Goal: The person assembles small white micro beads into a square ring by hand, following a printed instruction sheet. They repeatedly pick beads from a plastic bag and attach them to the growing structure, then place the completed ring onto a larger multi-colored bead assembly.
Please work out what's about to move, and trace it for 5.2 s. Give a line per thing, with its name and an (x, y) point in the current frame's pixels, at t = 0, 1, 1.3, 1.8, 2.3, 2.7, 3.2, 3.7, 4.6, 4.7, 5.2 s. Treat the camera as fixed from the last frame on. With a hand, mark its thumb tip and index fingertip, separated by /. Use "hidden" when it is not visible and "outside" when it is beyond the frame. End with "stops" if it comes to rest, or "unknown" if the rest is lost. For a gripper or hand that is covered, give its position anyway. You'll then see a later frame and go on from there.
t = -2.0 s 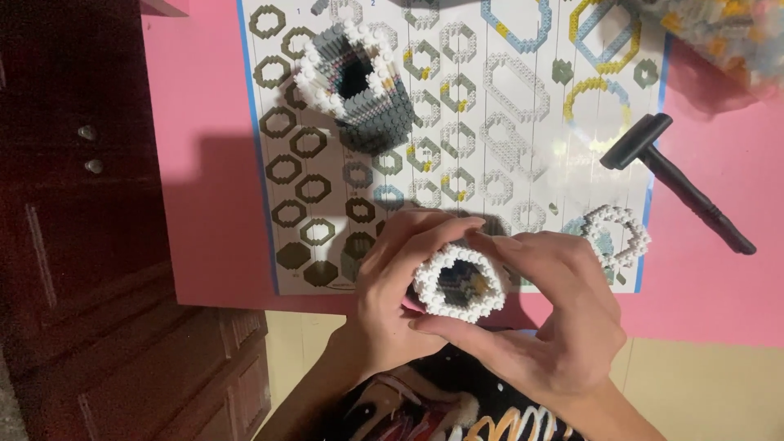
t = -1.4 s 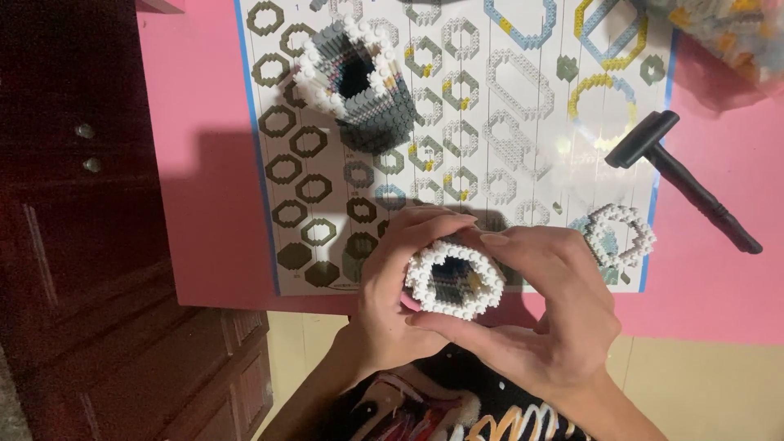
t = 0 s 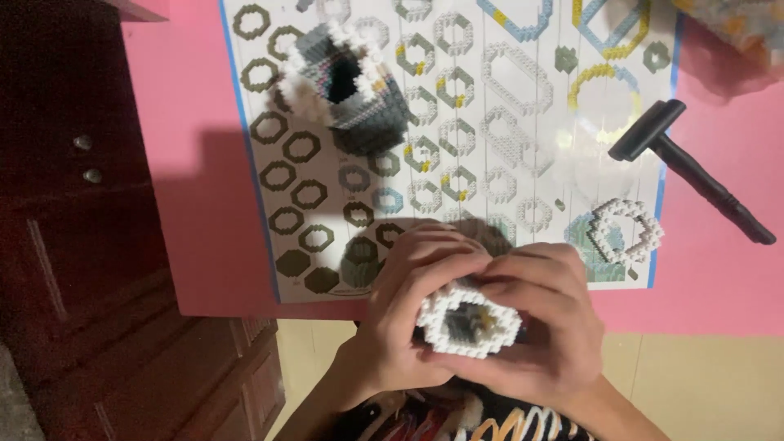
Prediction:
gray and white striped hollow bead tower: (467, 312) (373, 230) (339, 221) (329, 216) (342, 222) (344, 224) (362, 234) stops
white micro bead ring: (468, 322) (674, 313) (667, 309) (627, 306) (619, 315) (653, 340) (632, 345) (636, 330) (645, 337) (645, 339) (614, 299)
left hand: (482, 327)/(477, 257) (396, 272)/(351, 180) (390, 242)/(240, 168) (363, 225)/(275, 174) (378, 231)/(303, 186) (369, 256)/(271, 188) (387, 275)/(293, 190) (499, 382)/(475, 244) (552, 343)/(602, 188) (548, 334)/(596, 179) (434, 280)/(322, 239)
right hand: (434, 356)/(495, 288) (644, 298)/(582, 289) (649, 323)/(654, 286) (629, 313)/(615, 269) (622, 324)/(596, 298) (656, 361)/(682, 295) (637, 384)/(636, 298) (628, 362)/(647, 284) (640, 367)/(655, 288) (635, 364)/(654, 288) (574, 279)/(645, 269)

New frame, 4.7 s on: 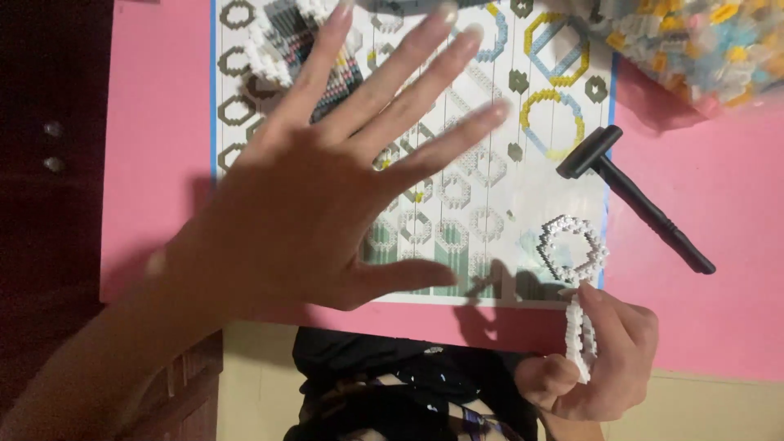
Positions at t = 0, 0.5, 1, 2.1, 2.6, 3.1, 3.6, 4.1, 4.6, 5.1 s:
gray and white striped hollow bead tower: (290, 185) (290, 185) (304, 209) stops
white micro bead ring: (579, 339) (551, 299) (536, 289) (550, 338) (526, 343) (533, 341) (518, 295) (511, 298) (500, 280) (486, 273)
left hand: (469, 300)/(513, 130) (364, 251)/(243, 178) (360, 224)/(274, 162) (357, 224)/(274, 167) (361, 224)/(275, 170) (359, 224)/(253, 153) (362, 224)/(256, 151) (363, 233)/(299, 170) (358, 224)/(302, 167) (359, 223)/(286, 167)
right hand: (569, 362)/(590, 290) (513, 279)/(579, 267) (498, 291)/(563, 261) (649, 341)/(523, 278) (623, 317)/(463, 281) (576, 335)/(504, 277) (469, 316)/(525, 281) (459, 305)/(494, 315) (450, 297)/(511, 252) (443, 283)/(493, 240)

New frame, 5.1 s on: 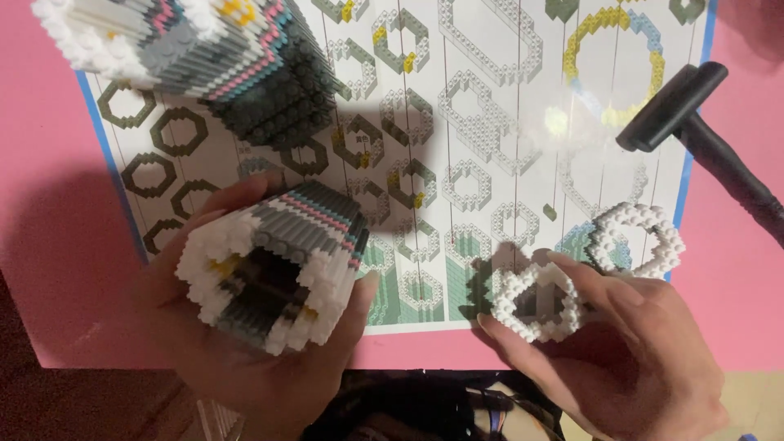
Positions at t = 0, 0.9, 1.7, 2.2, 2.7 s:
gray and white striped hollow bead tower: (278, 266) (276, 266) (260, 274) (259, 275) (254, 271)
white micro bead ring: (537, 303) (536, 308) (531, 305) (534, 308) (555, 319)
left hand: (357, 273)/(230, 212) (343, 328)/(203, 208) (336, 323)/(166, 248) (289, 317)/(206, 226) (331, 317)/(156, 249)
right hand: (478, 314)/(544, 257) (470, 336)/(561, 272) (484, 321)/(541, 331) (518, 306)/(513, 305) (538, 316)/(538, 310)

